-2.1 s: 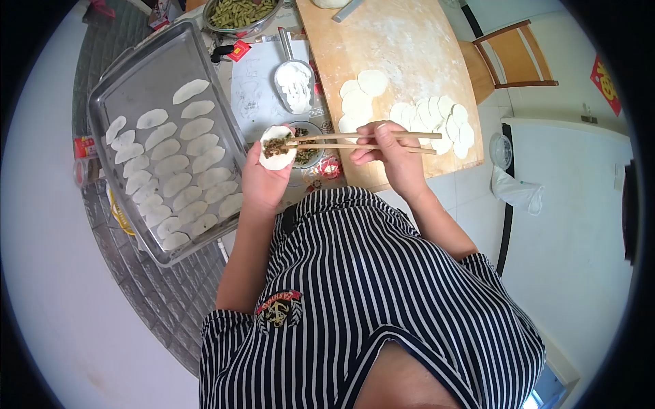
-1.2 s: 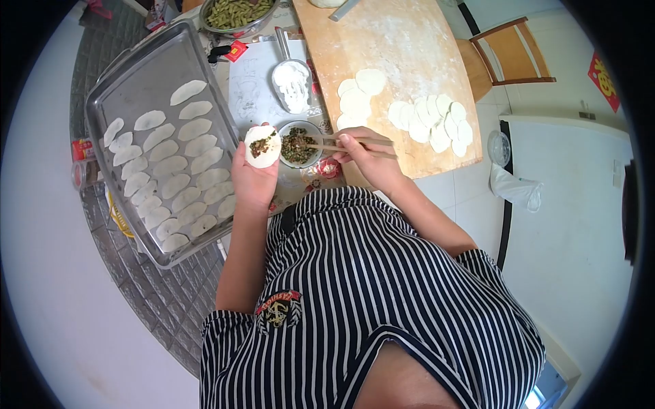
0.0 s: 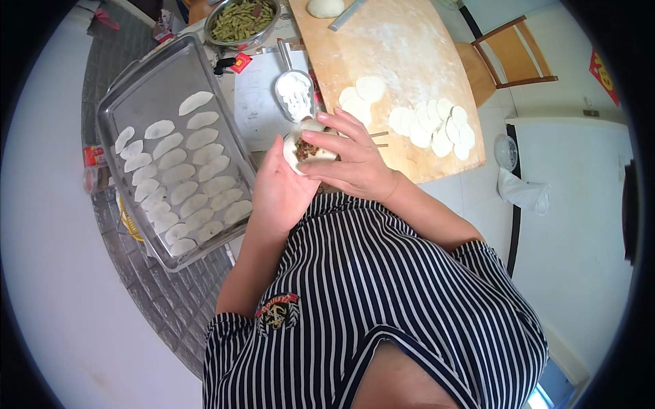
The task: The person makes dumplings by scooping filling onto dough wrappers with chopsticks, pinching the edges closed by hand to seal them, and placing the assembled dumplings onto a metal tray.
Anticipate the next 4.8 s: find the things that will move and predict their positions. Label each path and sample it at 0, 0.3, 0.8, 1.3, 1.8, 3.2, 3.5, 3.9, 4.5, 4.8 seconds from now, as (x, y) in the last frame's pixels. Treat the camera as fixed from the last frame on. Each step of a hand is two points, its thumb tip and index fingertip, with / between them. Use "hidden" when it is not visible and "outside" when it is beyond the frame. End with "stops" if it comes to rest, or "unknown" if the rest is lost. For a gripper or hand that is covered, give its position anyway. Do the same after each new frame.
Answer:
dumpling wrapper with filling: (308, 148) (310, 160) (317, 159) (331, 170) (323, 196) (315, 196) (318, 191) (297, 173) (292, 156) (283, 163)
left hand: (279, 137)/(307, 121) (292, 149)/(315, 137) (305, 155)/(324, 143) (341, 180)/(341, 155) (335, 208)/(335, 172) (295, 172)/(321, 176) (297, 165)/(326, 170) (271, 160)/(295, 141) (293, 156)/(292, 137) (279, 164)/(281, 148)
right hand: (316, 177)/(307, 168) (322, 190)/(315, 182) (323, 187)/(322, 177) (331, 172)/(336, 160) (342, 235)/(313, 152) (311, 180)/(286, 152) (311, 167)/(287, 155) (303, 177)/(294, 136) (300, 160)/(292, 155) (287, 169)/(284, 161)

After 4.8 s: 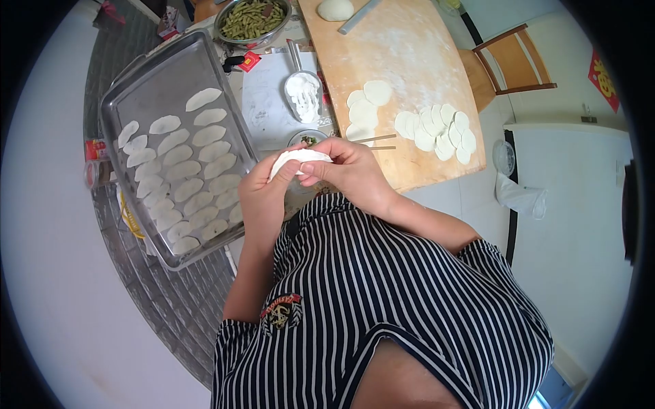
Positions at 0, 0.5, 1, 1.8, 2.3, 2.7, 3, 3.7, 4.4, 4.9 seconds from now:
pair of wooden chopsticks: (362, 143) (362, 143) (362, 143) (362, 143) (362, 143) (362, 143) (362, 143) (362, 143) (342, 138) (358, 147)
dumpling wrapper with filling: (300, 161) (279, 167) (255, 172) (242, 168) (192, 84) (199, 83) stops
round dumpling wrapper: (363, 113) (363, 113) (363, 113) (363, 113) (363, 113) (363, 113) (363, 113) (409, 103) (256, 166) (258, 194)
left hand: (298, 160)/(299, 146) (267, 163)/(274, 152) (235, 175)/(248, 167) (228, 170)/(237, 163) (186, 86)/(189, 84) (195, 114)/(197, 108) (247, 159)/(250, 152) (330, 132)/(336, 132) (240, 155)/(246, 141) (242, 187)/(247, 175)
right hand: (307, 166)/(303, 158) (281, 176)/(281, 170) (249, 180)/(252, 175) (244, 167)/(244, 169) (283, 163)/(279, 161) (377, 156)/(374, 160) (377, 122)/(384, 123) (412, 103)/(416, 106) (347, 137)/(339, 131) (358, 142)/(354, 147)

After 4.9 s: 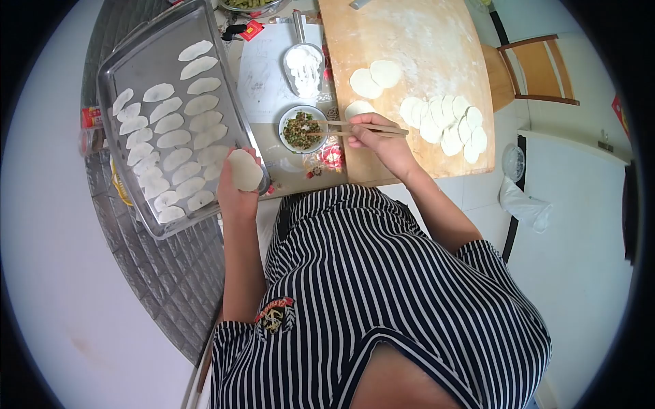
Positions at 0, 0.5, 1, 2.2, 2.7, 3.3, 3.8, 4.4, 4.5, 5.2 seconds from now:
pair of wooden chopsticks: (356, 129) (351, 127) (357, 127) (349, 127) (342, 121) (338, 151) (357, 121) stops
round dumpling wrapper: (244, 170) (245, 167) (244, 162) (271, 136) (265, 134) (236, 122) (259, 125) (309, 139) (304, 150) (300, 199)
left hand: (226, 161)/(234, 149) (226, 157)/(237, 145) (227, 154)/(241, 145) (250, 126)/(275, 116) (243, 124)/(265, 113) (218, 119)/(236, 105) (224, 117)/(256, 102) (327, 160)/(327, 130) (327, 166)/(326, 134) (299, 219)/(320, 168)
right hand: (355, 124)/(350, 129) (350, 120)/(345, 122) (363, 120)/(354, 121) (365, 113)/(349, 116) (360, 106)/(344, 109) (341, 173)/(330, 161) (342, 132)/(339, 136) (314, 162)/(306, 147) (312, 162)/(305, 147) (315, 263)/(273, 128)

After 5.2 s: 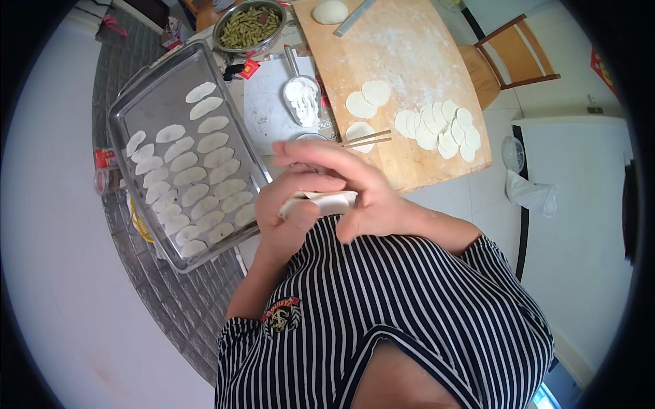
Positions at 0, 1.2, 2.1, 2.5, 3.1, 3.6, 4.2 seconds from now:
round dumpling wrapper: (319, 202) (307, 191) (280, 179) (272, 183) (261, 184) (258, 178) (197, 77)
left hand: (320, 216)/(331, 178) (274, 173)/(295, 179) (243, 194)/(245, 183) (238, 200)/(239, 186) (204, 201)/(222, 195) (205, 187)/(220, 182) (170, 82)/(174, 81)
right hand: (338, 248)/(293, 149) (288, 188)/(268, 160) (252, 197)/(252, 196) (242, 196)/(242, 197) (227, 203)/(232, 203) (233, 181)/(236, 179) (299, 180)/(295, 175)

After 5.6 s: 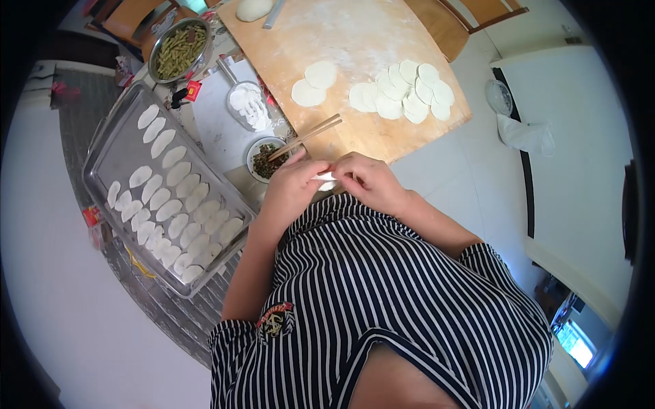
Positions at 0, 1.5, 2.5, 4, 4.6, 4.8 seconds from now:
round dumpling wrapper: (325, 179) (216, 217) (240, 177) (268, 205) (247, 223) (259, 215)
left hand: (318, 178)/(325, 158) (204, 215)/(206, 204) (218, 178)/(230, 163) (275, 223)/(272, 184) (209, 242)/(246, 204) (214, 223)/(257, 191)
right hand: (339, 180)/(340, 174) (299, 128)/(294, 137) (321, 121)/(305, 131) (253, 222)/(250, 206) (255, 294)/(208, 172) (237, 257)/(202, 199)

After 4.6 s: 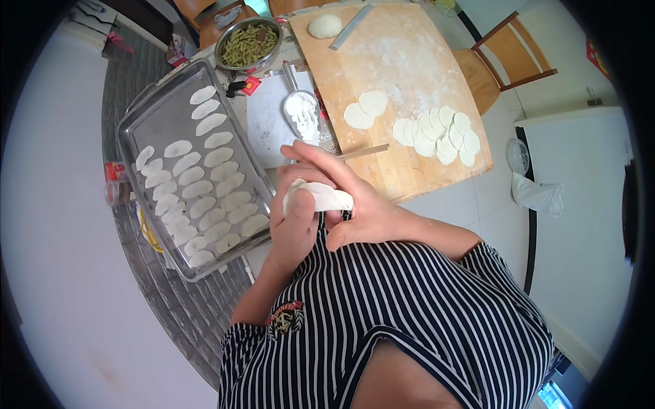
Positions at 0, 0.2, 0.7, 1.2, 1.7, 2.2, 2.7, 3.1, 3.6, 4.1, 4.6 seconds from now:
round dumpling wrapper: (318, 197) (330, 193) (319, 206) (281, 186) (276, 189) (259, 193) (241, 202) (235, 199) (179, 126) stops
left hand: (296, 196)/(324, 180) (295, 186)/(333, 173) (299, 183)/(325, 187) (247, 173)/(284, 171) (279, 189)/(278, 174) (238, 197)/(241, 187) (229, 207)/(233, 197) (213, 199)/(224, 197) (164, 131)/(165, 130) (176, 145)/(171, 142) (174, 159)/(169, 154)
right hand: (323, 254)/(298, 143) (318, 215)/(288, 163) (313, 189)/(282, 170) (288, 189)/(278, 159) (277, 188)/(274, 190) (258, 192)/(256, 190) (230, 197)/(232, 197) (230, 193)/(231, 196) (269, 185)/(265, 184) (269, 186)/(265, 185) (305, 188)/(300, 190)

